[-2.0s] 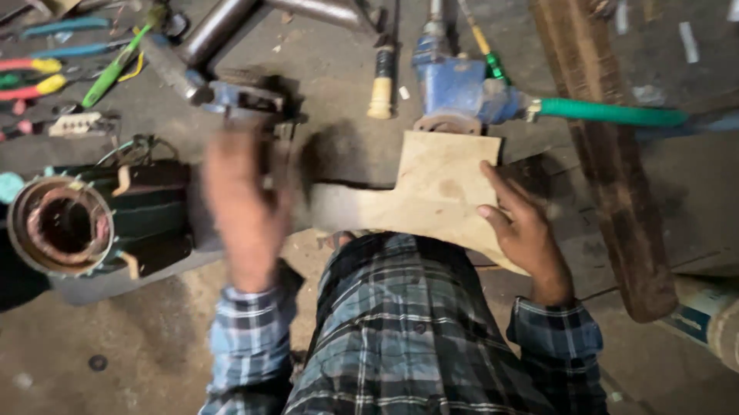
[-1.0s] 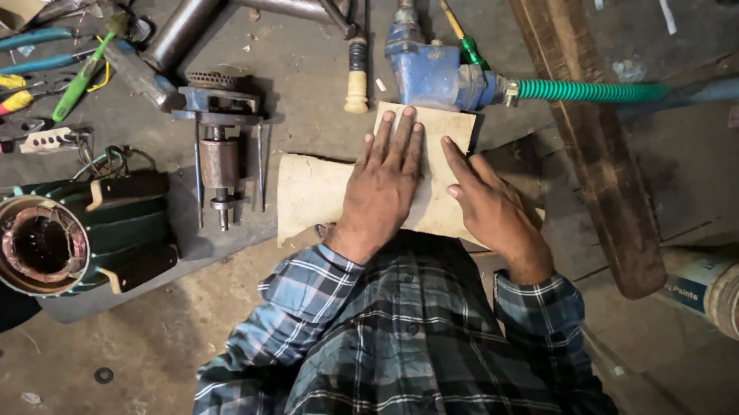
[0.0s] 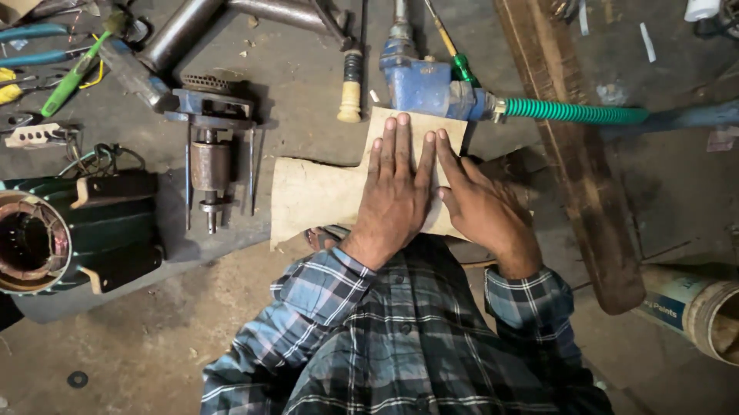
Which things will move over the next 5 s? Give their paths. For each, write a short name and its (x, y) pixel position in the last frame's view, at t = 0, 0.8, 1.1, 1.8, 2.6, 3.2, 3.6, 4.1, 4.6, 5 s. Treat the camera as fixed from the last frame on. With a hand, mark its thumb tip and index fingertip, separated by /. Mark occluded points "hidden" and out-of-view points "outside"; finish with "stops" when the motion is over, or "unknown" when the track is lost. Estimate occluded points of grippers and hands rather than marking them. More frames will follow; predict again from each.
beige gasket paper sheet: (387, 187) (392, 182) (394, 170) (397, 165) (378, 187) (370, 175) (362, 172) (372, 171) (392, 161) (386, 151)
left hand: (435, 185)/(427, 130) (448, 184)/(433, 118) (452, 169)/(443, 113) (452, 163)/(445, 109) (429, 183)/(424, 133) (432, 189)/(411, 127) (422, 180)/(404, 128) (435, 177)/(419, 126) (462, 139)/(439, 90) (449, 134)/(434, 84)
right hand: (439, 195)/(441, 131) (447, 183)/(449, 122) (452, 174)/(452, 114) (456, 172)/(455, 110) (437, 206)/(445, 148) (434, 198)/(429, 141) (433, 198)/(422, 144) (439, 198)/(435, 141) (455, 150)/(452, 109) outside

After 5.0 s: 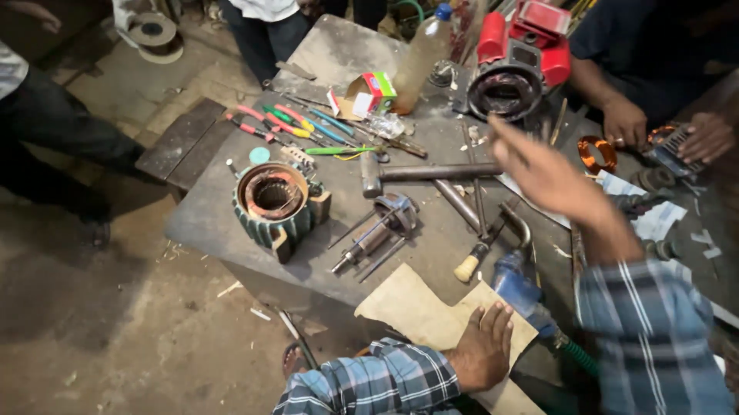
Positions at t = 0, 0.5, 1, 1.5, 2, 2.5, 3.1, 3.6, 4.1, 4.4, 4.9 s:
left hand: (509, 349)/(515, 311) (510, 350)/(516, 313) (506, 357)/(511, 318) (494, 353)/(502, 320) (493, 354)/(501, 321) (493, 353)/(503, 320) (494, 353)/(503, 321) (497, 351)/(504, 321) (494, 359)/(501, 332) stops
right hand: (496, 151)/(494, 114) (479, 271)/(479, 247) (521, 366)/(519, 322) (531, 383)/(536, 356) (562, 363)/(600, 327) (511, 379)/(512, 329) (508, 380)/(505, 334) (509, 376)/(506, 336) (508, 379)/(508, 333) stops

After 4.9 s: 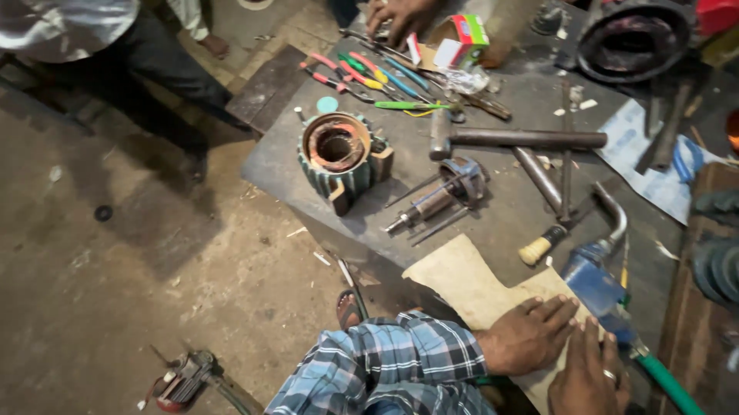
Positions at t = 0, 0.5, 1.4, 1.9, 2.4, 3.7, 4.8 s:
beige gasket paper sheet: (508, 305) (501, 307) (505, 312) (504, 311) (504, 319) (489, 324) (492, 325)
small open-ended steel spanner: hidden hidden hidden (555, 62) (682, 246) (535, 353) (573, 376)
left hand: (557, 345)/(572, 321) (556, 347)/(567, 320) (557, 343)/(570, 314) (577, 370)/(592, 352) (556, 347)/(572, 319) (516, 354)/(542, 324) (538, 361)/(554, 336)
right hand: (564, 370)/(576, 323) (561, 373)/(573, 327) (593, 288)/(616, 246) (529, 62)/(561, 32) (700, 255)/(664, 225) (529, 375)/(532, 354) (574, 414)/(586, 373)

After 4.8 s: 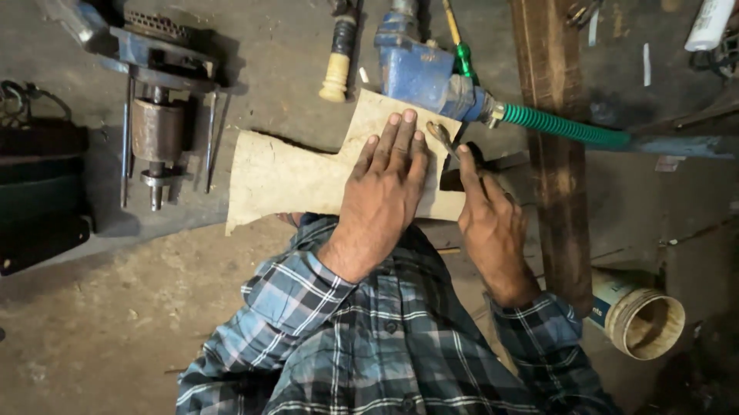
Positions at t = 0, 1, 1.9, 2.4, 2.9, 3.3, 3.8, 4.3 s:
small open-ended steel spanner: (455, 156) (463, 145) (463, 146) (464, 143) (461, 143) (462, 146) (466, 147) (476, 150)
left hand: (414, 174)/(415, 134) (423, 171)/(423, 133) (427, 171)/(423, 133) stops
right hand: (472, 187)/(463, 145) (474, 169)/(473, 139) (476, 167)/(476, 135) (479, 172)/(475, 139) (472, 171)/(467, 138) (477, 179)/(467, 140) (478, 184)/(474, 140) (491, 174)/(485, 136)

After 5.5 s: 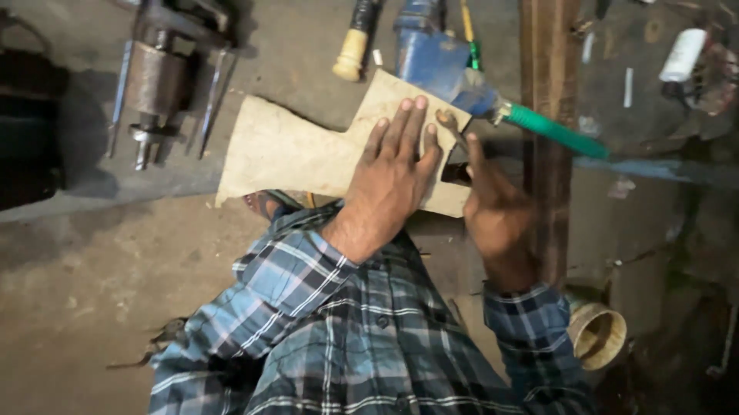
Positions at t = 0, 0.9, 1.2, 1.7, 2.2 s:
small open-ended steel spanner: (464, 145) (479, 149) (475, 146) (484, 147) (466, 146)

